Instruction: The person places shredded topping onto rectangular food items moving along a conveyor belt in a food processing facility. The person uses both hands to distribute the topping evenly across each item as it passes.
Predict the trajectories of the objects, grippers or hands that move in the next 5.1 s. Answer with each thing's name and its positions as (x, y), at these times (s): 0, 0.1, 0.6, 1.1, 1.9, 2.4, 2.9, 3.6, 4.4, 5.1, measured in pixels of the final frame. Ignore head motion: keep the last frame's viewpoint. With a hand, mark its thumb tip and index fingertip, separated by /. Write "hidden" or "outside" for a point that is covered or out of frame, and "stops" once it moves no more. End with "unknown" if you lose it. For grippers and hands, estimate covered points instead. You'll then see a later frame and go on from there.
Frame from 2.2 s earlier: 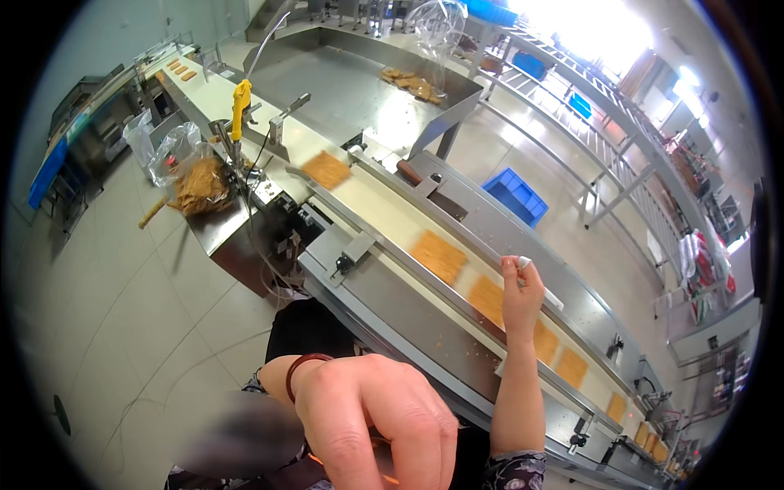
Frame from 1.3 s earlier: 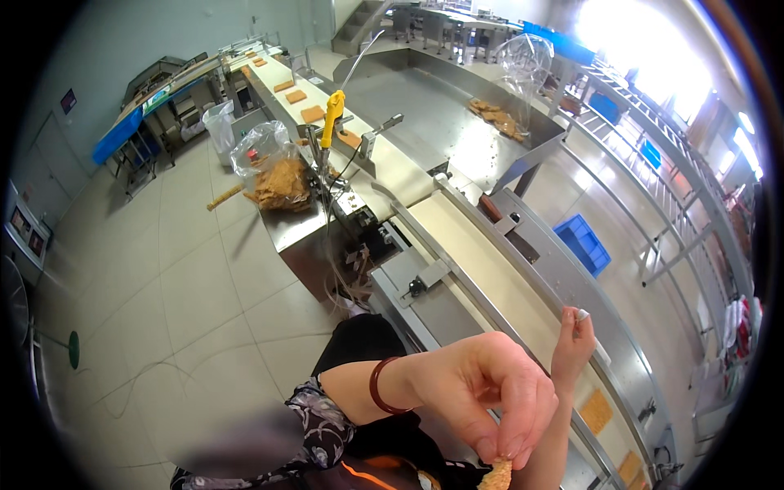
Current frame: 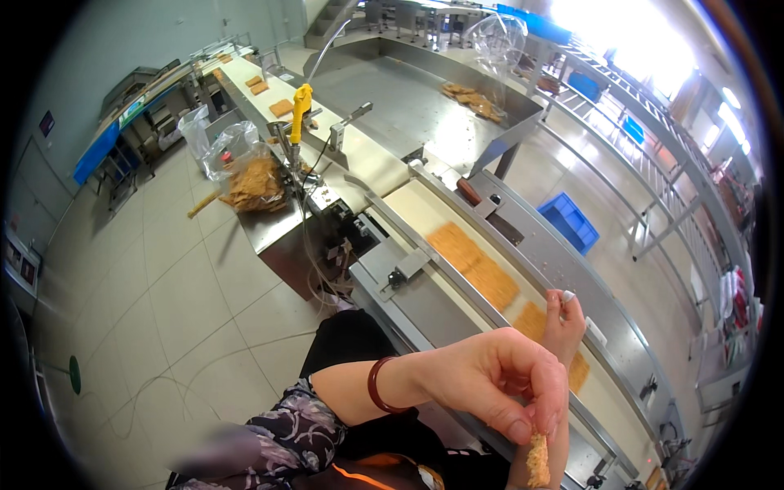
small golden cracker fragment: (538, 461) (539, 462) (538, 460) (539, 459) (534, 466) (530, 468) (521, 465) (523, 469) (477, 482) hidden
left hand: (517, 448)/(537, 430) (517, 449)/(537, 431) (517, 449)/(534, 430) (523, 444)/(537, 425) (511, 455)/(531, 437) (506, 456)/(526, 438) (499, 456)/(516, 436) (500, 457)/(517, 441) (452, 475)/(469, 456) outside

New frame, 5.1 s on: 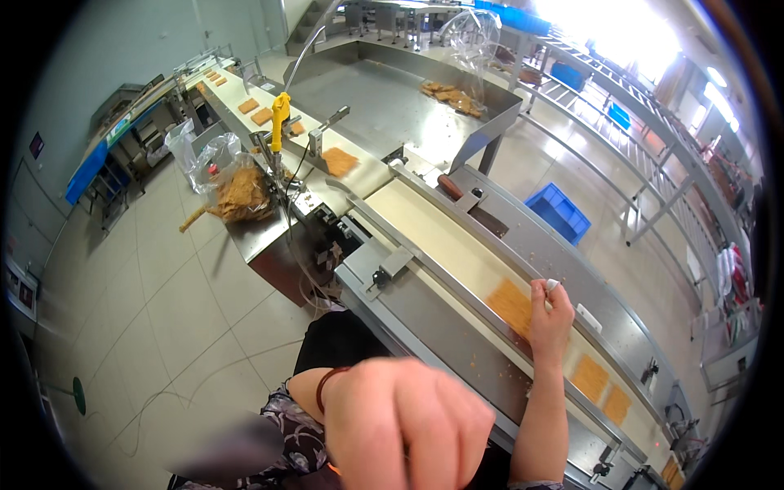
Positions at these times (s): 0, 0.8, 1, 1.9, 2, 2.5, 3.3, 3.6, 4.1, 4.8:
square golden cracker: hidden hidden hidden hidden hidden hidden hidden hidden (363, 176) (505, 288)
left hand: outside (473, 300)/(475, 275) (498, 327)/(506, 294) (475, 277)/(481, 265) (474, 278)/(479, 268) (477, 283)/(480, 276) (479, 289)/(479, 284) (484, 293)/(486, 287) (481, 297)/(484, 290) (483, 319)/(485, 297)
right hand: (538, 284)/(537, 286) (536, 283)/(535, 286) (543, 281)/(541, 283) (538, 286)/(534, 290) (538, 285)/(535, 290) (537, 286)/(535, 291) (536, 285)/(534, 290) (536, 285)/(534, 290) (534, 286)/(533, 289) (507, 295)/(522, 291)

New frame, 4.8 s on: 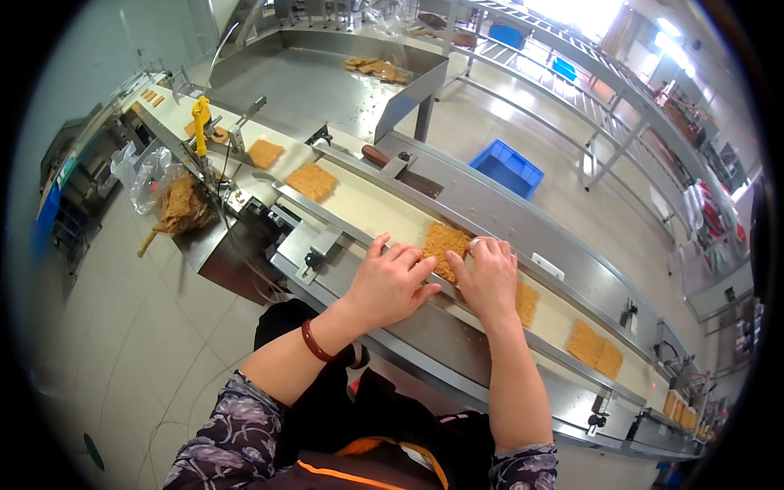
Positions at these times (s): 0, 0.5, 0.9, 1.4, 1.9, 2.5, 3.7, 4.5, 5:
square golden cracker: (446, 249) (489, 238) (447, 250) (449, 261) (473, 284) hidden hidden hidden hidden
left hand: (431, 285)/(429, 261) (448, 312)/(460, 292) (432, 271)/(433, 233) (427, 269)/(423, 261) (422, 267)/(419, 261) (428, 264)/(423, 257) stops
right hand: (453, 256)/(470, 250) (497, 242)/(501, 227) (460, 250)/(461, 231) (461, 249)/(464, 244) (484, 240)/(485, 239) stops

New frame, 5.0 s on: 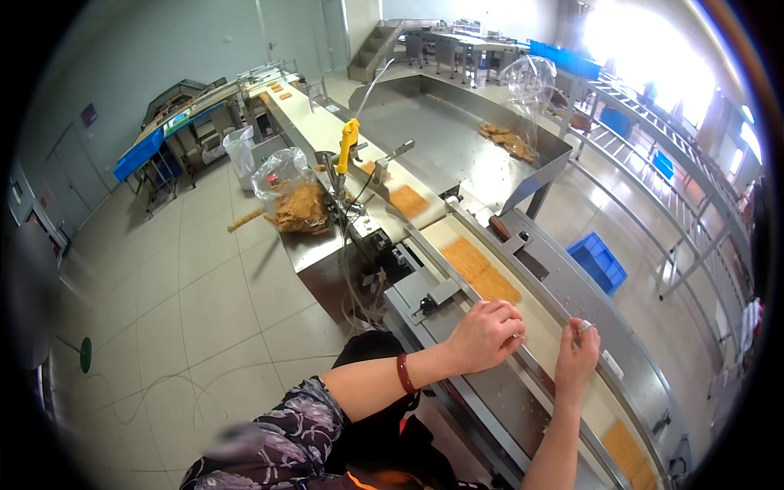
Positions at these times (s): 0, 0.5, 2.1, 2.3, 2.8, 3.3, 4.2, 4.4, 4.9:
square golden cracker: hidden hidden hidden hidden hidden hidden (418, 207) (418, 207) (542, 330)
left hand: (519, 339)/(518, 334) (519, 340)/(518, 335) (520, 341)/(518, 336) (520, 341)/(518, 336) (520, 341)/(518, 336) (520, 341)/(519, 336) (519, 341)/(519, 335) (517, 339)/(517, 332) (515, 356)/(522, 333)
right hand: (568, 330)/(571, 325) (569, 330)/(571, 326) (567, 332)/(570, 327) (567, 331)/(570, 326) (566, 331)/(570, 325) (567, 331)/(569, 327) (566, 331)/(569, 327) (562, 331)/(564, 330) (545, 338)/(559, 342)

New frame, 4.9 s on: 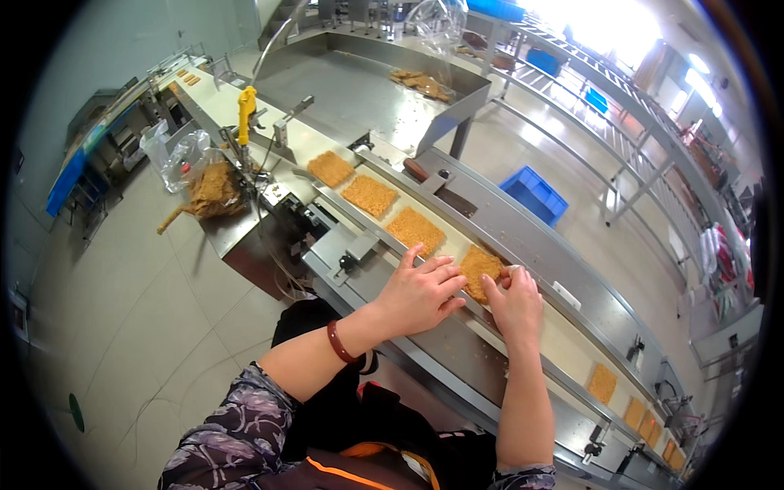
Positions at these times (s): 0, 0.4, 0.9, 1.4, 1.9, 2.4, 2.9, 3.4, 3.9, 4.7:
square golden cracker: (481, 271) (519, 258) (481, 275) (490, 288) (571, 351) hidden hidden hidden hidden hidden
square golden cracker: hidden hidden hidden hidden hidden (195, 88) (195, 88) (195, 88) (414, 219) (491, 245)
left hand: (458, 302)/(460, 276) (461, 301)/(473, 271) (462, 298)/(464, 279) (463, 299)/(460, 283) (464, 298)/(460, 281) (465, 298)/(460, 282) (463, 299)/(459, 283) (460, 293)/(456, 276) (408, 228)/(387, 195) (457, 252)/(453, 222)
right hand: (488, 278)/(504, 280) (532, 262)/(539, 251) (493, 272)/(495, 264) (507, 279)/(511, 278) (522, 270)/(526, 271) (515, 270)/(519, 269) (510, 273)/(516, 265) (508, 273)/(515, 265) (480, 274)/(494, 270) (515, 264)/(548, 239)

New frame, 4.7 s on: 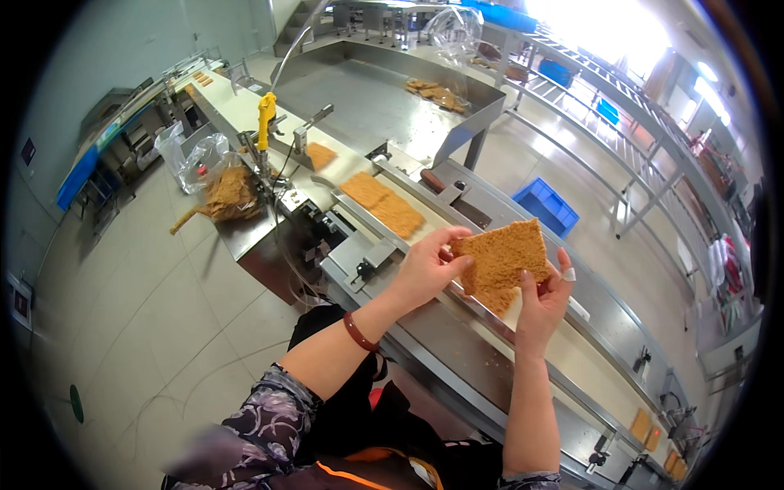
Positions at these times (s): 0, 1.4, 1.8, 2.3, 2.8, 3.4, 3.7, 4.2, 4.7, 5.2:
square golden cracker: hidden hidden hidden hidden hidden (424, 225) (498, 293) (569, 344) (481, 283) (574, 362)
left hand: (468, 262)/(465, 232) (435, 240)/(431, 229) (428, 234)/(426, 227) (421, 226)/(418, 221) (416, 224)/(415, 217) (420, 227)/(418, 221) (436, 256)/(428, 239) (469, 311)/(478, 290) (443, 273)/(441, 255) (442, 272)/(439, 254)
right hand: (525, 273)/(557, 249) (525, 276)/(529, 276) (527, 271)/(527, 273) (525, 269)/(524, 269) (522, 271)/(521, 271) (513, 276)/(516, 274) (493, 278)/(516, 280) (575, 315)/(591, 314) (498, 278)/(505, 278) (530, 279)/(532, 275)

